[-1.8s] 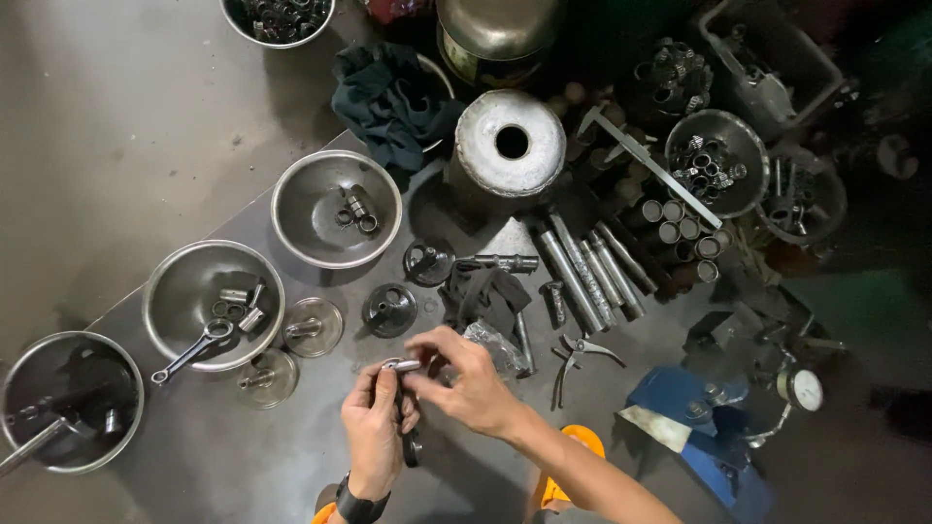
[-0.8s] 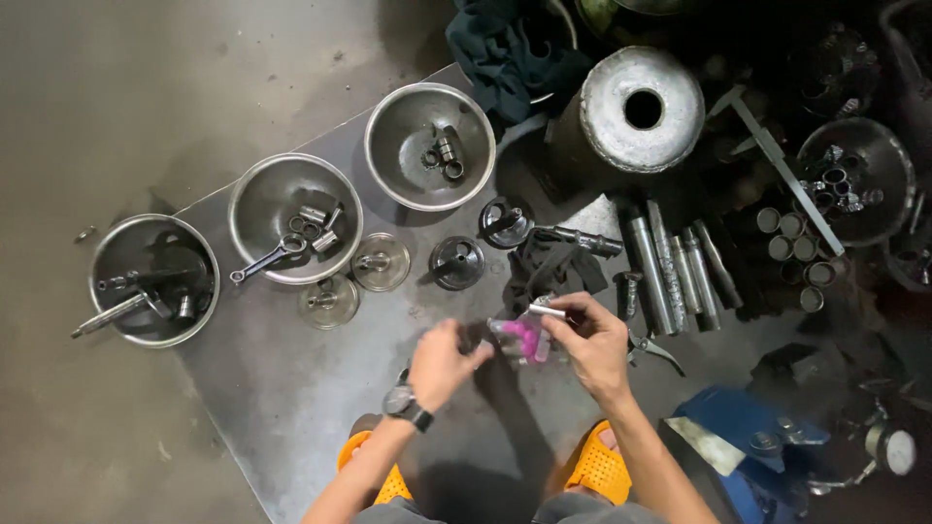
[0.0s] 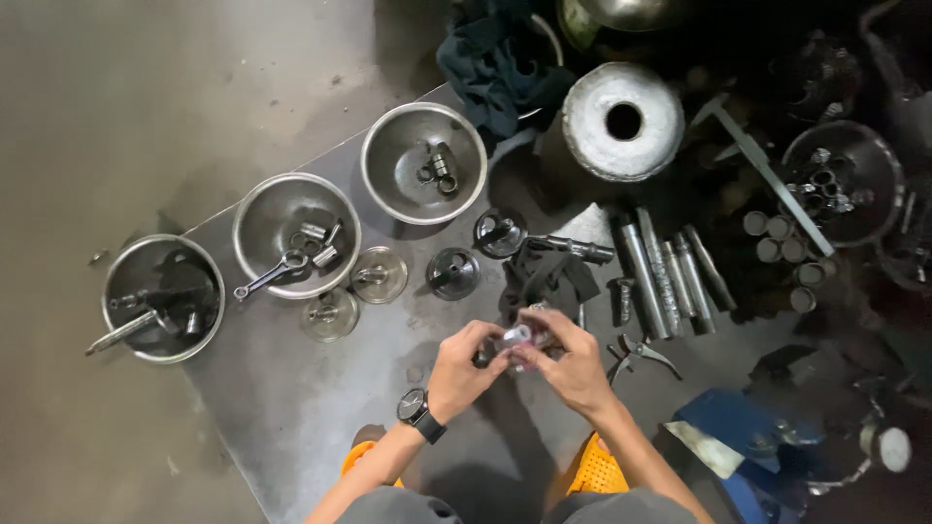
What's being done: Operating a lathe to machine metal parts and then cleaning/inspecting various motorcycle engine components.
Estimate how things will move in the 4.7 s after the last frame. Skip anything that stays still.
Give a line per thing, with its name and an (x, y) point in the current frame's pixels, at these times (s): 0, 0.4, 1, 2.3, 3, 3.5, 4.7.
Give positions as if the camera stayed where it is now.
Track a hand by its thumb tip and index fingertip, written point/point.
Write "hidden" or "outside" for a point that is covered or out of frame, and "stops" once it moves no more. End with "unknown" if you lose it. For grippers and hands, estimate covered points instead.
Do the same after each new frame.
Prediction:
steel connecting rod: (488, 349) (495, 315) (513, 319) (448, 225) (527, 311) (447, 351) hidden
slim steel piston pin: (520, 335) (604, 321) (582, 329) hidden hidden hidden hidden
plastic bag with pink label: (524, 349) (539, 351) (566, 344) hidden (541, 335) stops
clear plastic bag: hidden hidden hidden hidden (724, 204) (526, 337) (474, 342)
left hand: (507, 354)/(498, 330) (526, 339)/(554, 316) (543, 344)/(554, 332) (500, 236)/(502, 201) (563, 283)/(570, 267) (492, 355)/(483, 342) (439, 332)/(419, 325)
right hand: (521, 347)/(526, 318) (607, 328)/(621, 305) (594, 336)/(594, 325) (851, 127)/(859, 112) (777, 219)/(769, 214) (611, 295)/(584, 301) (518, 348)/(519, 344)

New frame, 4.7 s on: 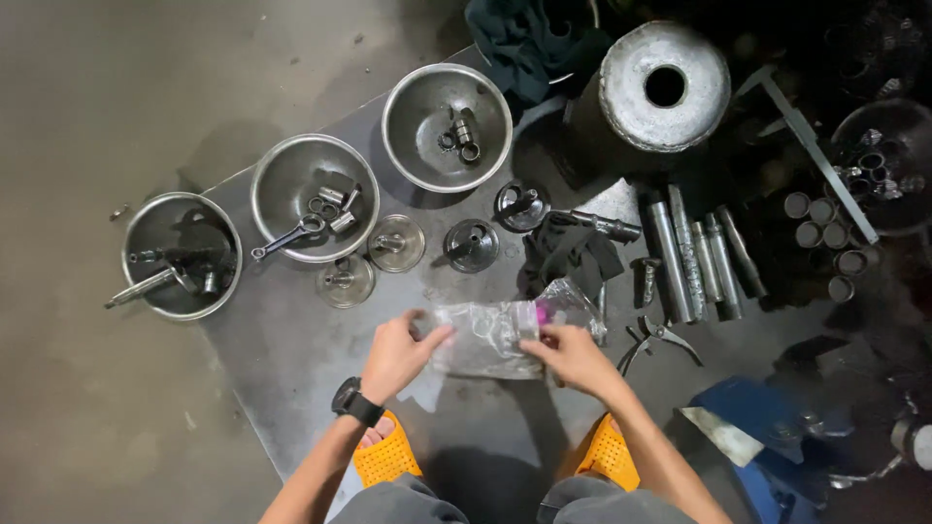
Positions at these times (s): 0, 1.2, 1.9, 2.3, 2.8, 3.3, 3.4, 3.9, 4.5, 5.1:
steel connecting rod: hidden (488, 388) (502, 388) (499, 383) (495, 387) (500, 381) (501, 380) (496, 379) (459, 381) (478, 406)
slim steel piston pin: hidden (521, 340) (527, 344) (520, 339) (525, 340) (519, 336) (519, 333) (518, 332) (583, 356) (587, 365)
clear plastic bag: (485, 339) (483, 386) stops
left hand: (444, 330)/(423, 322) (493, 331)/(518, 332) (514, 346)/(530, 342) (504, 342)/(517, 339) (508, 343)/(520, 341) (503, 337)/(512, 332) (503, 337)/(512, 331) (498, 337)/(507, 329) (447, 351)/(471, 359) (479, 424)/(502, 408)
right hand: (525, 352)/(525, 349) (531, 355)/(539, 334) (530, 357)/(532, 330) (531, 352)/(535, 333) (535, 350)/(534, 330) (529, 349)/(533, 327) (529, 346)/(530, 328) (521, 346)/(526, 319) (577, 365)/(587, 350) (584, 378)/(581, 350)

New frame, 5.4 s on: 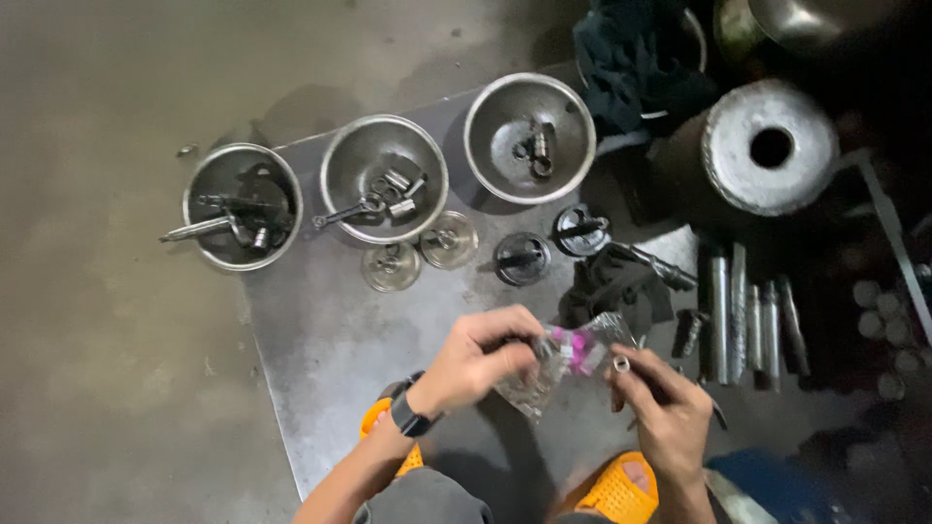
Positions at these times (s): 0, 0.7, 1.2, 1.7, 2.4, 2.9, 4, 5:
steel connecting rod: (527, 349) (523, 385) (494, 370) (521, 373) (608, 311) (747, 137) (745, 200) (745, 200)
slim steel piston pin: (620, 364) (593, 407) (538, 367) hidden hidden hidden hidden hidden
plastic bag with pink label: (587, 345) (587, 345) (587, 345) (577, 365) (697, 394) hidden hidden hidden
clear plastic bag: (524, 381) (524, 381) (567, 351) (594, 388) (812, 414) outside hidden hidden
dark grey rag: (615, 291) (615, 291) (615, 291) (615, 291) (615, 291) (615, 291) (615, 291) (555, 410)
left hand: (529, 369)/(541, 360) (519, 398)/(517, 389) (498, 388)/(514, 368) (525, 395)/(546, 382) (536, 331)/(566, 300) (666, 229)/(687, 182) (588, 325)/(617, 277) (514, 414)/(514, 419)
right hand: (620, 378)/(614, 352) (600, 418)/(601, 407) (562, 388)/(565, 365) (581, 383)/(591, 369) (700, 393)/(694, 376) outside (620, 360)/(641, 351) (594, 389)/(598, 370)

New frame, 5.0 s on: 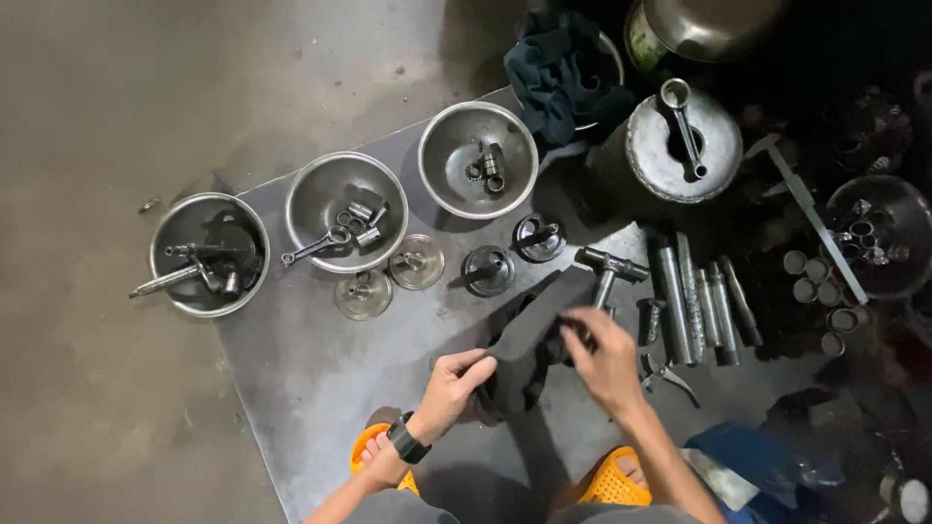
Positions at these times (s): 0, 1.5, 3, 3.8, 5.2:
dark grey rag: (527, 342) (507, 279) (496, 317) (529, 346) (520, 327)
thick grooved steel crank pin: (492, 162) (492, 162) (518, 311) (521, 380) (527, 384)
left hand: (493, 364)/(493, 371) (492, 340)/(517, 338) (506, 369)/(517, 364) (504, 398)/(503, 373) (509, 398)/(508, 371)
right hand: (563, 331)/(566, 313) (515, 355)/(520, 333) (528, 334)/(548, 290) (522, 402)/(523, 404) (537, 404)/(531, 363)

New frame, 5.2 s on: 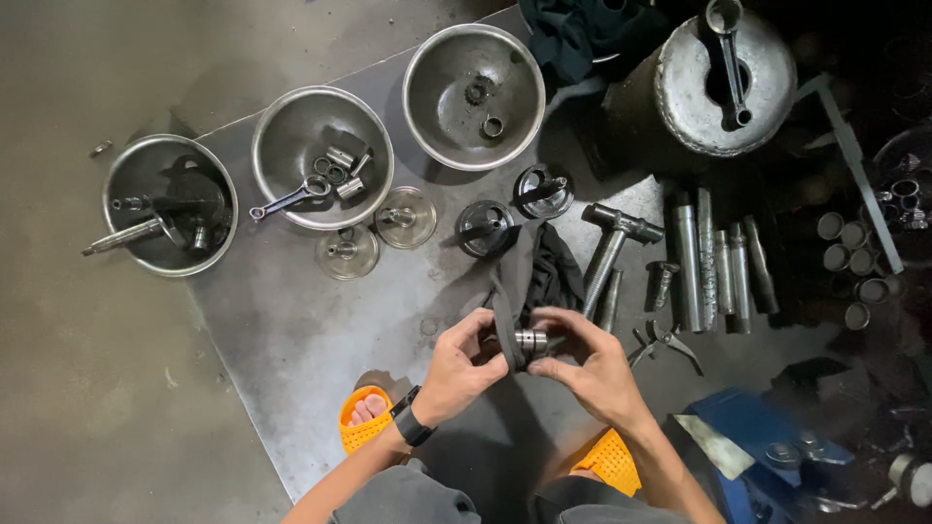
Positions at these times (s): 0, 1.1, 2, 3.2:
dark grey rag: (530, 288) (527, 293) (529, 296) (520, 345)
thick grooved steel crank pin: (530, 342) (512, 368) (500, 316) (482, 324)
left hand: (510, 356)/(510, 328) (514, 348)/(513, 351) (497, 320)/(517, 312) (485, 343)/(475, 318)
right hand: (539, 362)/(535, 320) (529, 384)/(526, 353) (519, 365)/(517, 337) (575, 353)/(565, 332)

